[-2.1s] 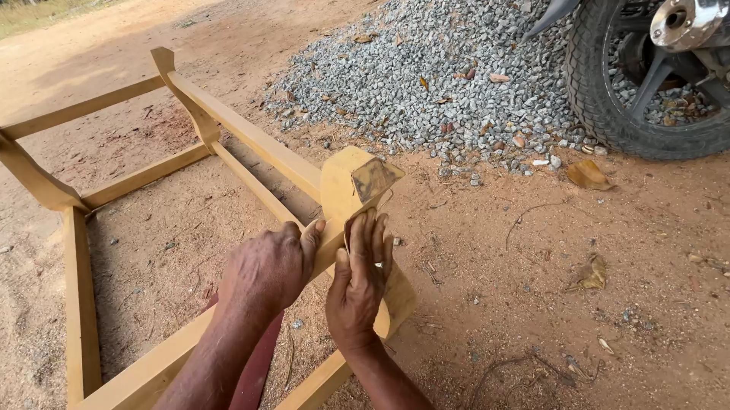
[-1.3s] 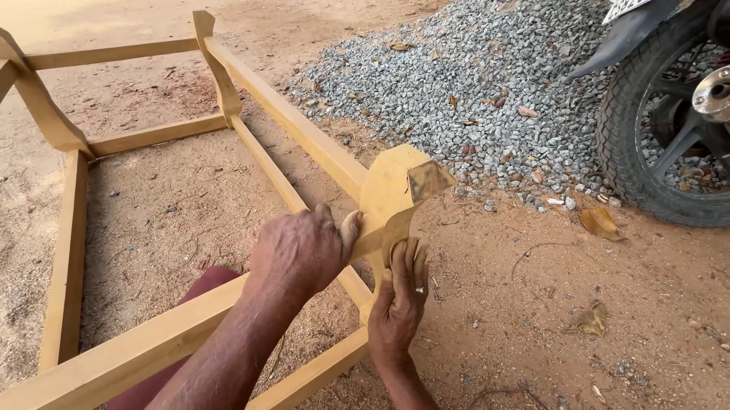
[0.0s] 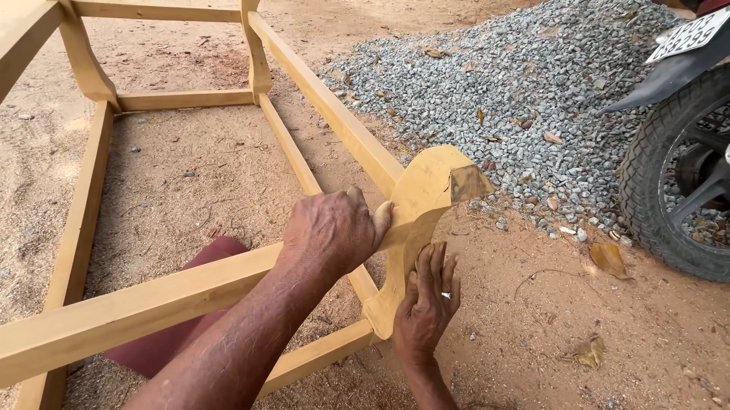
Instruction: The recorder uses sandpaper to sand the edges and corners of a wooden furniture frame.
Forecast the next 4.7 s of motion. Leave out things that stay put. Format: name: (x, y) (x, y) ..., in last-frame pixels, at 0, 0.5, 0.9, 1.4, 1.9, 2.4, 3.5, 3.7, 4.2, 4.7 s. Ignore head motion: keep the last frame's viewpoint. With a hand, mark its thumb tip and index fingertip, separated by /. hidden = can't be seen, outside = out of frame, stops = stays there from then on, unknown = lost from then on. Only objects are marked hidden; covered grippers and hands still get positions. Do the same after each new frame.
small folded red sandpaper piece: hidden (412, 246) (414, 245) (417, 244) (420, 243) hidden (401, 254) (366, 270) (380, 261) (405, 250)
left hand: (389, 205)/(347, 219) (389, 207)/(347, 224) (387, 208)/(348, 233) (376, 206)/(352, 221) (367, 204)/(346, 215) (357, 205)/(345, 210) stops
right hand: (416, 276)/(426, 248) (403, 262)/(417, 235) (396, 253)/(419, 227) (399, 266)/(421, 236) (413, 259)/(428, 230) (339, 300)/(343, 267) (401, 273)/(409, 242) (369, 286)/(372, 256) (378, 285)/(389, 250) (409, 267)/(412, 239)

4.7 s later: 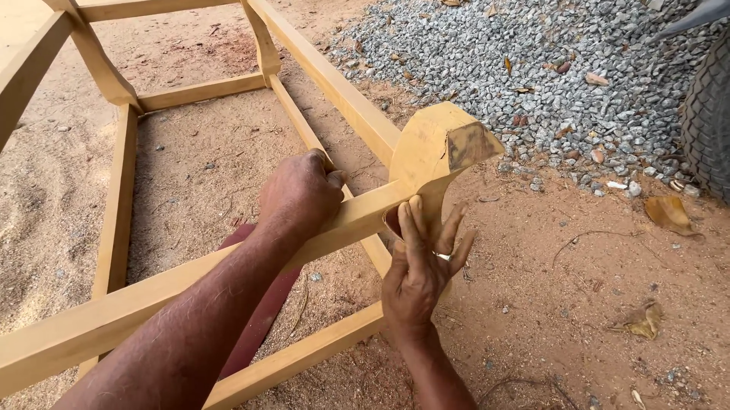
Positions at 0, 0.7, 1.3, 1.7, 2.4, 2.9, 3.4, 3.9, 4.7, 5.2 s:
small folded red sandpaper piece: (396, 219) (359, 232) (375, 231) (345, 243) (332, 242) (372, 231) (338, 245) (317, 263) (382, 237) (311, 263)
left hand: (344, 177)/(330, 179) (346, 179)/(332, 185) (348, 181)/(334, 186) (337, 171)/(333, 180) (83, 250)/(65, 290) (88, 280)/(80, 261) (86, 291)/(96, 237) (81, 248)/(68, 288) (74, 240)/(66, 287) (86, 243)/(68, 283)
right hand: (402, 237)/(403, 206) (366, 254)/(374, 218) (375, 256)/(386, 217) (347, 270)/(353, 231) (344, 259)/(339, 229) (374, 257)/(381, 221) (361, 258)/(359, 224) (320, 286)/(323, 250) (381, 261)/(392, 225) (323, 279)/(315, 251)

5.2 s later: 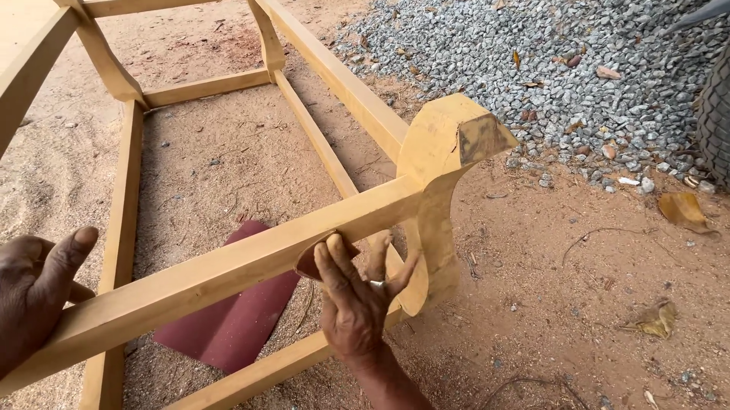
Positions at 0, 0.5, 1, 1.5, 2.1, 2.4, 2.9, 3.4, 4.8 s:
small folded red sandpaper piece: (317, 260) (383, 224) (364, 223) (389, 196) (149, 284) outside (170, 322) (350, 265) hidden
left hand: (93, 239)/(76, 279) (99, 242)/(79, 286) (93, 262)/(74, 246) (105, 237)/(84, 281) outside/(148, 401) outside outside outside (437, 210)/(430, 164)
right hand: (329, 276)/(322, 248) (377, 250)/(392, 212) (367, 246)/(374, 209) (401, 224)/(395, 201) (170, 314)/(159, 271) outside unknown

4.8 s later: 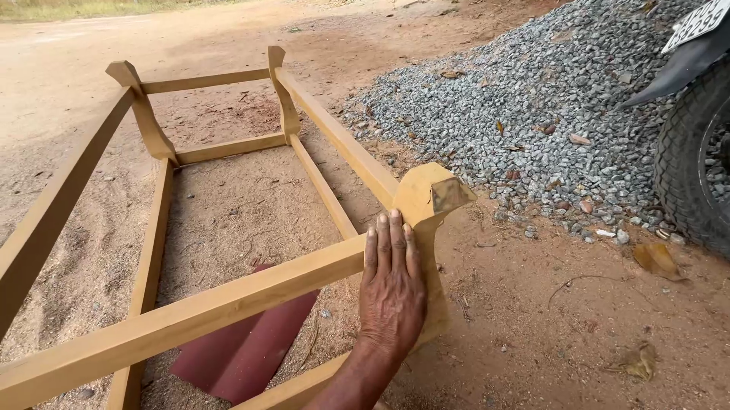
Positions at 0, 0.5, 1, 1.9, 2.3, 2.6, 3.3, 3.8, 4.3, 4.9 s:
small folded red sandpaper piece: hidden hidden (356, 395) (433, 382) (442, 380) (439, 377) (443, 370) (541, 319) (505, 297) (377, 338)
left hand: (409, 268)/(402, 228) (463, 195)/(444, 161) (405, 254)/(435, 223) (411, 322)/(434, 267) (377, 356)/(385, 319) (339, 382)/(298, 357) (397, 399)/(389, 350) outside outside (292, 308)/(258, 258)

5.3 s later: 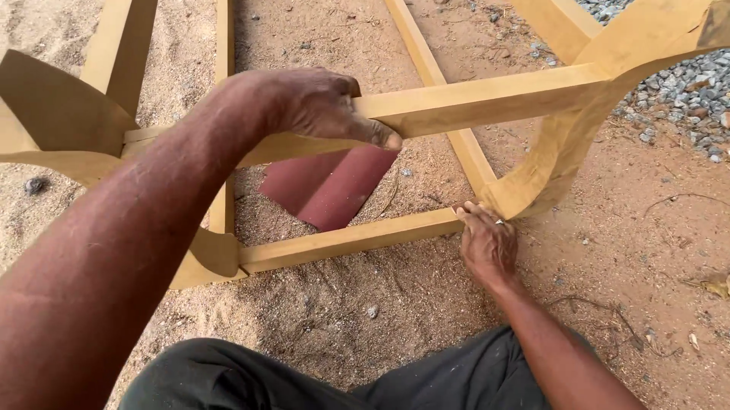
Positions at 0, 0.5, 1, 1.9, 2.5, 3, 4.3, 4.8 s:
left hand: (393, 151)/(351, 120) (363, 156)/(312, 116) (362, 138)/(314, 85) (287, 248)/(304, 235) (241, 307)/(232, 285) (39, 104)/(26, 108) unknown
right hand: (468, 221)/(464, 211) (319, 260)/(305, 244) (270, 280)/(270, 281) (261, 266)/(256, 251) (286, 275)/(256, 248) (270, 274)/(251, 243) stops

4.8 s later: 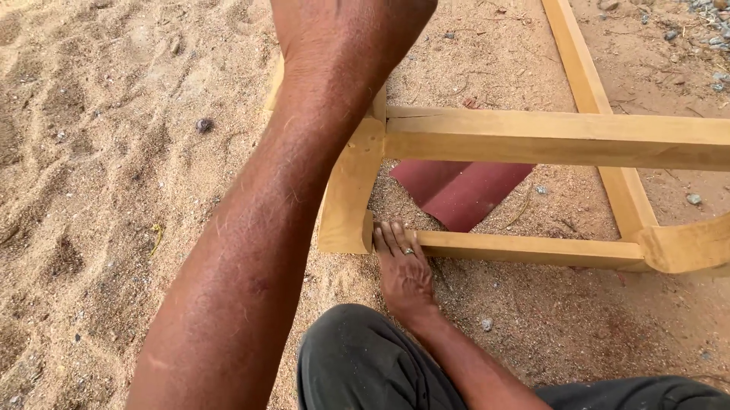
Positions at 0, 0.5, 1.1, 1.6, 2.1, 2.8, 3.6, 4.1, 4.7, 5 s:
right hand: (399, 258)/(381, 227) (396, 261)/(380, 233) (375, 281)/(373, 246) (384, 257)/(385, 262) (383, 260)/(371, 229) (355, 270)/(367, 246) (370, 260)/(375, 264) (375, 257)/(376, 240) (425, 259)/(416, 257) (425, 243)/(410, 236)

